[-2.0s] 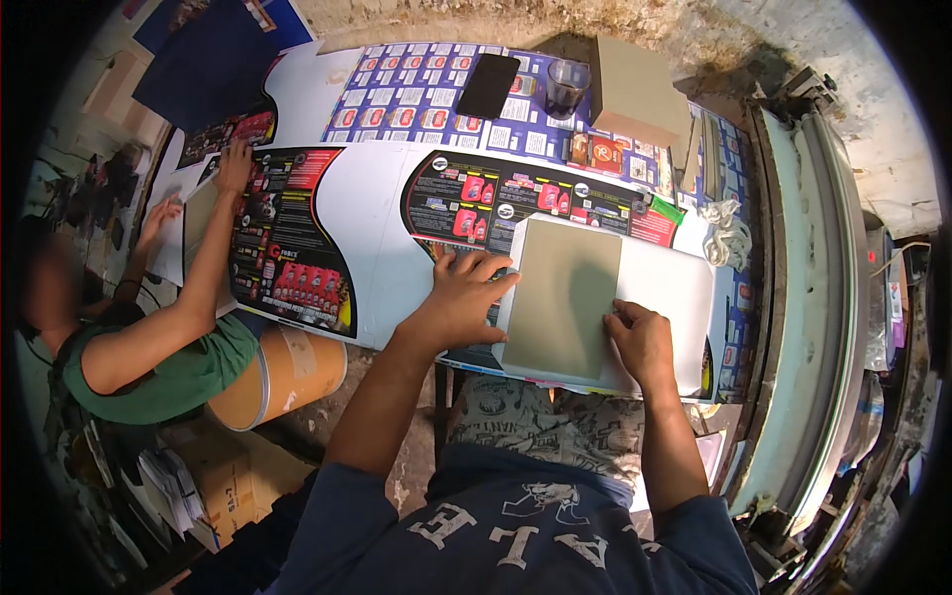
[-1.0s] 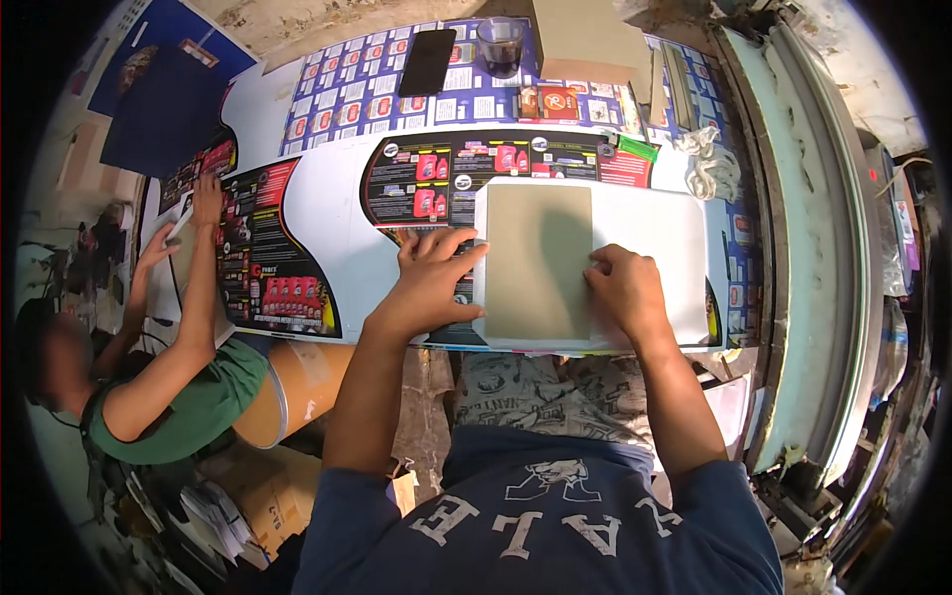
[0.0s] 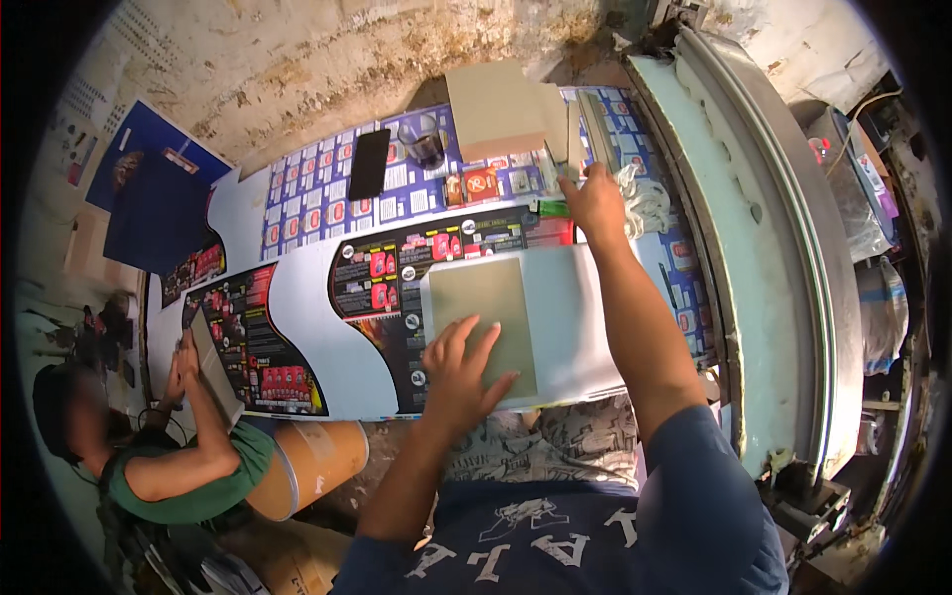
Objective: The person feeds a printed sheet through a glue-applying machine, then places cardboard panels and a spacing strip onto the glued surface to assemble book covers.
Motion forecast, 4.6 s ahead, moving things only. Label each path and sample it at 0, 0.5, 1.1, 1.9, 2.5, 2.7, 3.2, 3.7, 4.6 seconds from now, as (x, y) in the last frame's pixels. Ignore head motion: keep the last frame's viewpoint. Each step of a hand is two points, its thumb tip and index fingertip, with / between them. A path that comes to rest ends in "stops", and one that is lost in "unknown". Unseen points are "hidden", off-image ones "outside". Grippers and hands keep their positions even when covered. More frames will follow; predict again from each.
narrow cardboard spine strip: (574, 141) (573, 175) (547, 319) stops
left hand: (512, 378)/(492, 327) (518, 332)/(506, 299) (543, 347)/(539, 341) (550, 388)/(531, 319) (549, 387)/(533, 326) unknown
right hand: (562, 185)/(587, 182) (579, 224)/(578, 220) (558, 288)/(565, 247) (543, 283)/(542, 248) (545, 274)/(542, 254) (544, 276)/(540, 255) (543, 278)/(538, 258) (559, 362)/(545, 305) (658, 357)/(678, 335)

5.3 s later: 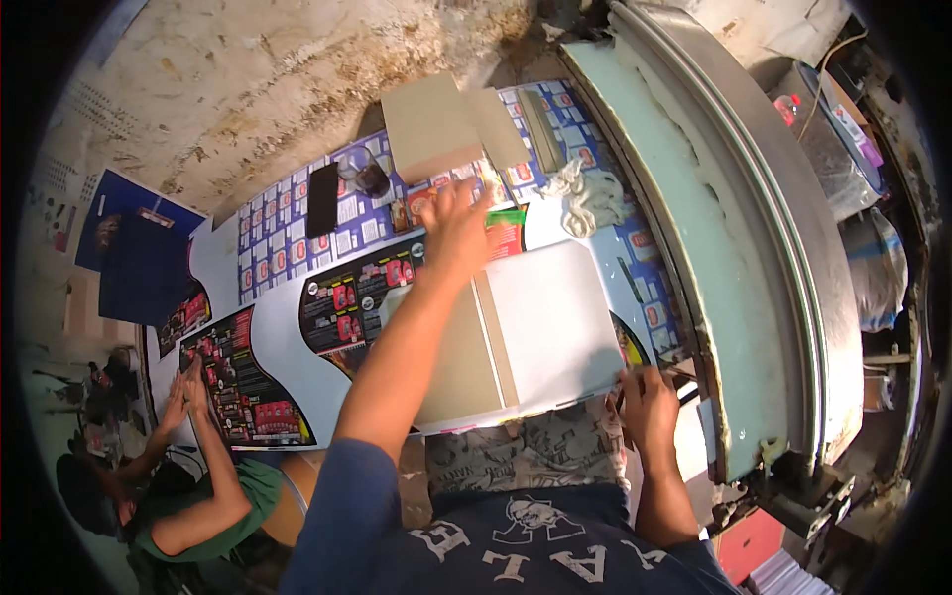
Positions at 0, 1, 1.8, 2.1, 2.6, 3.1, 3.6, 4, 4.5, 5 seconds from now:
blue and white cover sheet: (503, 333) (503, 333) (503, 333) (503, 333) (503, 333) (503, 333) (503, 333) (503, 333) (497, 329) (332, 360)
grey cardboard panel: (454, 357) (454, 357) (454, 357) (454, 357) (454, 357) (454, 357) (454, 357) (454, 357) (439, 343) (295, 366)
narrow cardboard spine strip: (497, 336) (497, 336) (497, 336) (497, 336) (497, 336) (497, 336) (497, 336) (497, 336) (496, 331) (329, 361)
grey cardboard panel: (430, 122) (559, 300) (557, 322) (557, 323) (558, 323) (556, 324) (556, 324) (556, 324) (554, 315) (355, 357)
left hand: (498, 234)/(487, 196) (549, 390)/(558, 379) (519, 386)/(504, 318) (519, 386)/(504, 319) unknown
right hand: (623, 376)/(636, 378) (627, 303)/(621, 286) (613, 323)/(612, 306) (611, 322)/(610, 304) (610, 323)/(610, 306) (541, 311)/(539, 277) (530, 314)/(527, 280) (531, 314)/(527, 280) (517, 391)/(513, 371) (640, 463)/(662, 442)

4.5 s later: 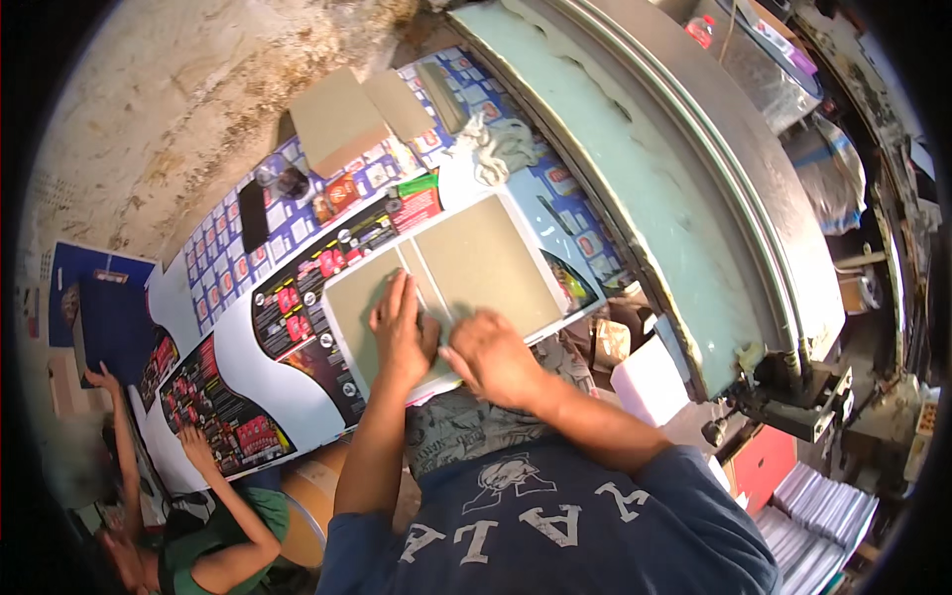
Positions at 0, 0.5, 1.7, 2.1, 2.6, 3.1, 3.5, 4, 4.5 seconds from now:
blue and white cover sheet: (436, 296) (300, 369) (244, 452) (244, 452) hidden hidden hidden hidden hidden
grey cardboard panel: (381, 321) (265, 384) hidden hidden hidden hidden hidden hidden hidden
narrow cardboard spine strip: (430, 296) (297, 371) hidden hidden hidden hidden hidden hidden hidden
grey cardboard panel: (486, 269) (319, 360) hidden hidden hidden hidden hidden hidden hidden
blue and white cover sheet: hidden (631, 387) (863, 209) (745, 136) (734, 131) (720, 125) (725, 126) (725, 131) (575, 188)
left hand: (426, 320)/(408, 279) (272, 394)/(259, 366) (424, 328)/(420, 303) (388, 352)/(375, 326) (600, 225)/(593, 201) (693, 180)/(685, 188) (693, 182)/(678, 182) (684, 188)/(693, 179) (481, 286)/(459, 262)
right hand: (468, 352)/(458, 333) (626, 405)/(644, 380) (883, 204)/(883, 197) (725, 113)/(733, 114) unknown

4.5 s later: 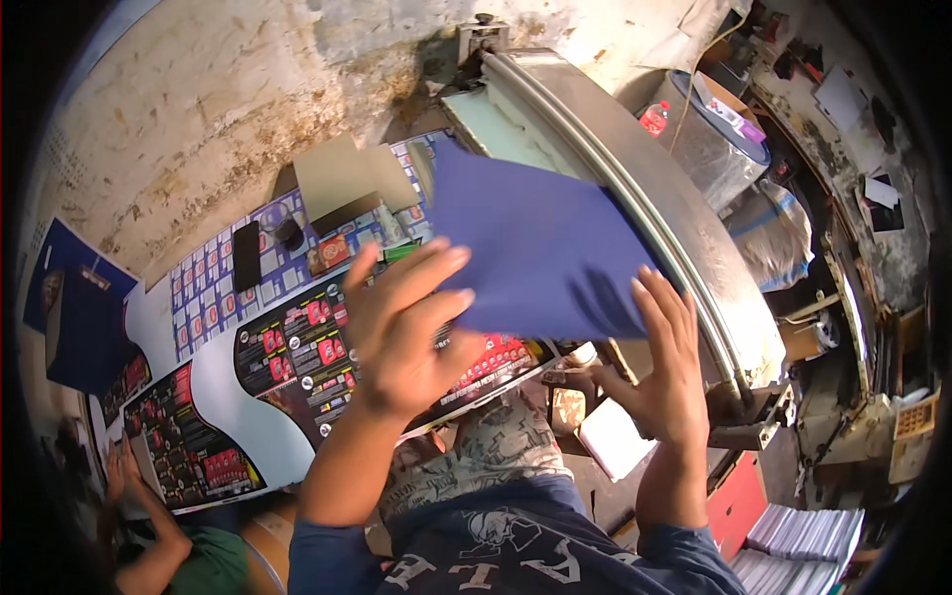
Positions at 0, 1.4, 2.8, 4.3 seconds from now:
blue and white cover sheet: (543, 250) (406, 348) (402, 350) (420, 346)
grey cardboard panel: hidden (336, 177) (345, 167) (373, 365)
left hand: (474, 316)/(461, 297) (324, 354)/(306, 333) (351, 193)/(342, 190) (352, 428)/(334, 375)
right hand: (617, 356)/(646, 279) (484, 333)/(476, 313) (487, 368)/(483, 348) (418, 365)/(419, 343)

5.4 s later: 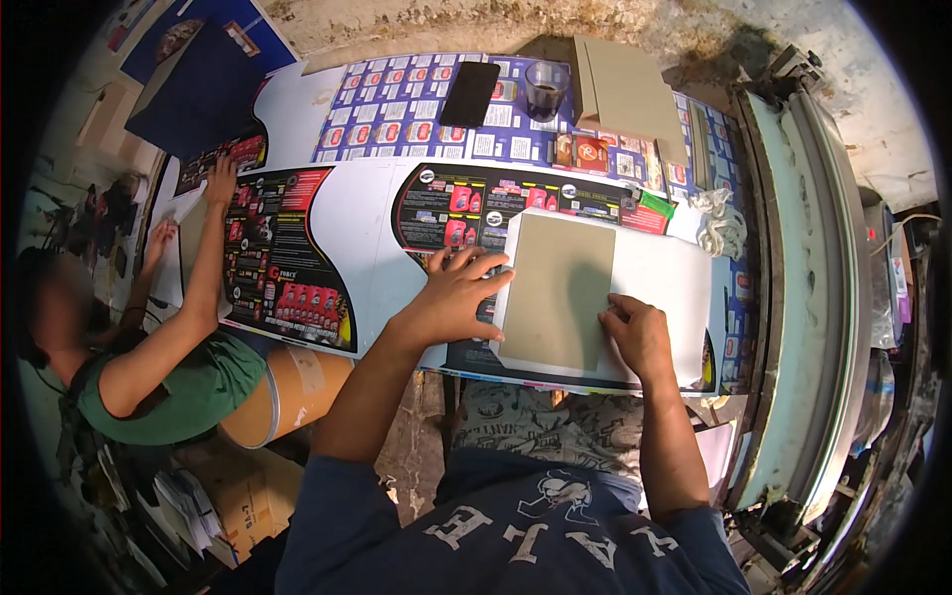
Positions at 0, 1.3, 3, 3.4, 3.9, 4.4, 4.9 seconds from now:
narrow cardboard spine strip: hidden hidden hidden hidden (693, 139) (684, 143) (632, 294)
left hand: (495, 343)/(508, 278) (494, 333)/(507, 276) (579, 320)/(589, 279) (581, 315)/(575, 299) (580, 317)/(568, 308) (595, 295)/(591, 270) (618, 330)/(609, 322)
right hand: (606, 315)/(613, 298) (602, 314)/(608, 298) (688, 380)/(705, 360) (702, 329)/(713, 319) (703, 171)/(708, 165) (685, 202)/(696, 200) (646, 265)/(657, 223)

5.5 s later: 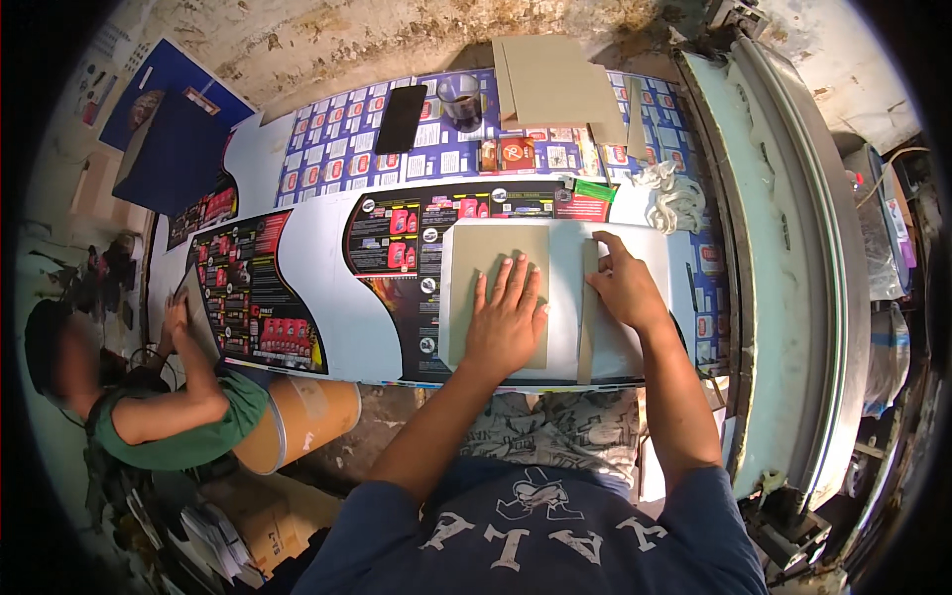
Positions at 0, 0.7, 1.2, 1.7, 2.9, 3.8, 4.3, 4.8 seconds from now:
narrow cardboard spine strip: (588, 309) (564, 295) (562, 296) stops
right hand: (592, 277)/(598, 236) (566, 262)/(569, 225) (564, 261)/(568, 224) (567, 248)/(569, 226) (564, 341)/(561, 275) (564, 340)/(559, 275) (630, 327)/(657, 296) (647, 367)/(681, 344)

